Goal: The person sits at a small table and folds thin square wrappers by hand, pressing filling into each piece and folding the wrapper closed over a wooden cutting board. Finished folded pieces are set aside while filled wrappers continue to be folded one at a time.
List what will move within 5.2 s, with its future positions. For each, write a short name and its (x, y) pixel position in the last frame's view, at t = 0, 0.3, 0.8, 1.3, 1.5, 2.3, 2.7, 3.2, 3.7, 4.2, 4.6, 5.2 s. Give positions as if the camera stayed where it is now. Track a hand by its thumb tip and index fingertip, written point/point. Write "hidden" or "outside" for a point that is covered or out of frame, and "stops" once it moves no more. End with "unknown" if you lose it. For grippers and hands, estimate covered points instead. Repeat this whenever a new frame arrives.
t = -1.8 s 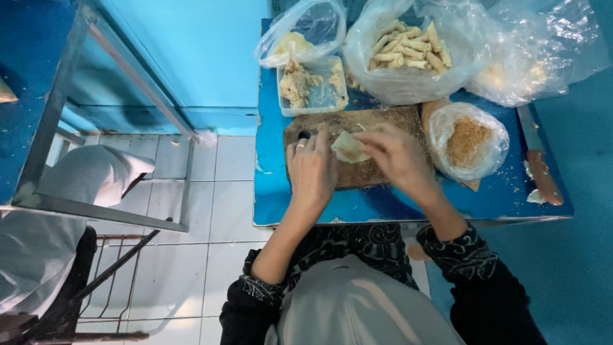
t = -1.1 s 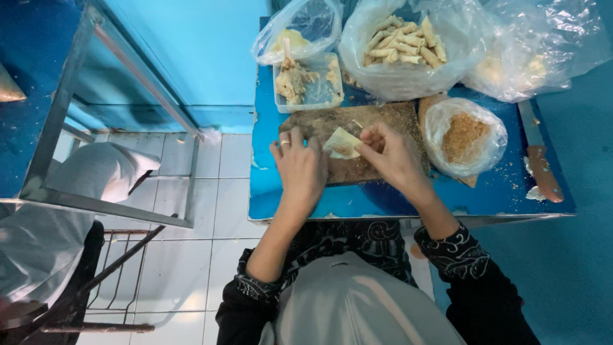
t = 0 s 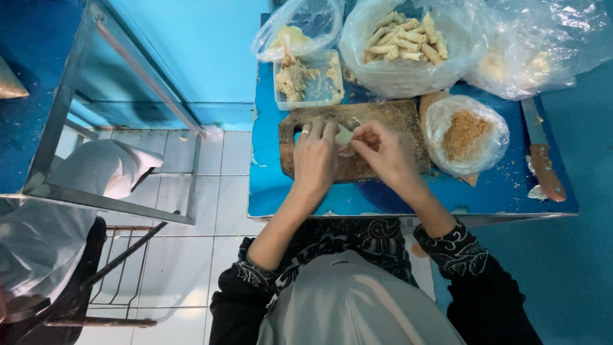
thin pale wrapper: (343, 137) (342, 140) (342, 134) (342, 135) (341, 134) (342, 138) (340, 133) (341, 130) (343, 125) (338, 123) (422, 33) hidden
left hand: (334, 147)/(335, 134) (329, 152)/(329, 146) (336, 142)/(331, 135) (331, 148)/(331, 137) (335, 140)/(333, 133) (328, 144)/(329, 133) (332, 137)/(331, 127) (328, 130)/(325, 125) (327, 107)/(322, 105) (298, 121)/(285, 124) (282, 150)/(271, 145) (272, 155)/(261, 149)
right hand: (354, 143)/(357, 135) (355, 153)/(350, 140) (349, 140)/(350, 137) (351, 147)/(354, 138) (347, 139)/(355, 135) (350, 142)/(356, 135) (348, 140)/(352, 134) (349, 132)/(356, 128) (348, 114)/(354, 110) (341, 125)/(345, 115) (427, 47)/(420, 33) (278, 20)/(280, 22)

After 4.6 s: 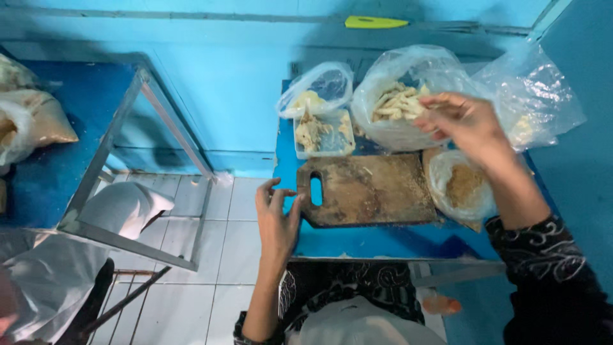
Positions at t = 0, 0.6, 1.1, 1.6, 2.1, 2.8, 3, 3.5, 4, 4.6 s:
stack of yellow wrappers: (307, 102) (307, 102) (301, 99) (306, 99) (316, 95) (346, 95) (349, 187) (349, 212) (433, 218) (379, 188)
left hand: (302, 197)/(291, 192) (293, 201)/(283, 195) (283, 103)/(265, 91) (293, 57)/(287, 65) (317, 67)/(314, 65) (322, 87)/(296, 61) (295, 100)/(270, 72) (317, 205)/(313, 198) (311, 192)/(313, 187) (332, 204)/(324, 186)
right hand: (428, 115)/(421, 103) (304, 91)/(305, 92) (261, 100)/(265, 84) (288, 89)/(278, 80) (296, 88)/(267, 75) (351, 94)/(337, 70) (360, 188)/(346, 162) (362, 219)/(371, 198) (441, 224)/(454, 201) (393, 190)/(399, 170)

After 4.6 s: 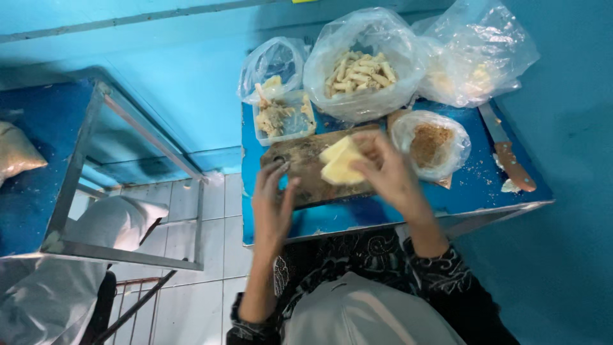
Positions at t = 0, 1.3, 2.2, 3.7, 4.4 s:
stack of yellow wrappers: (343, 162) (279, 204) (279, 204) (279, 204) hidden
thin pale wrapper: hidden hidden (332, 198) (327, 170) (327, 170)
thin pale wrapper: hidden (346, 170) (332, 198) (326, 198) (362, 165)
thin pale wrapper: hidden hidden hidden (323, 200) (293, 206)
left hand: (298, 184)/(287, 168) (308, 202)/(304, 192) (328, 205)/(329, 203) (329, 211)/(324, 204) (286, 211)/(285, 212)
right hand: (355, 161)/(358, 140) (353, 188)/(355, 180) (346, 205)/(347, 205) (340, 206)/(338, 198) (366, 170)/(366, 166)

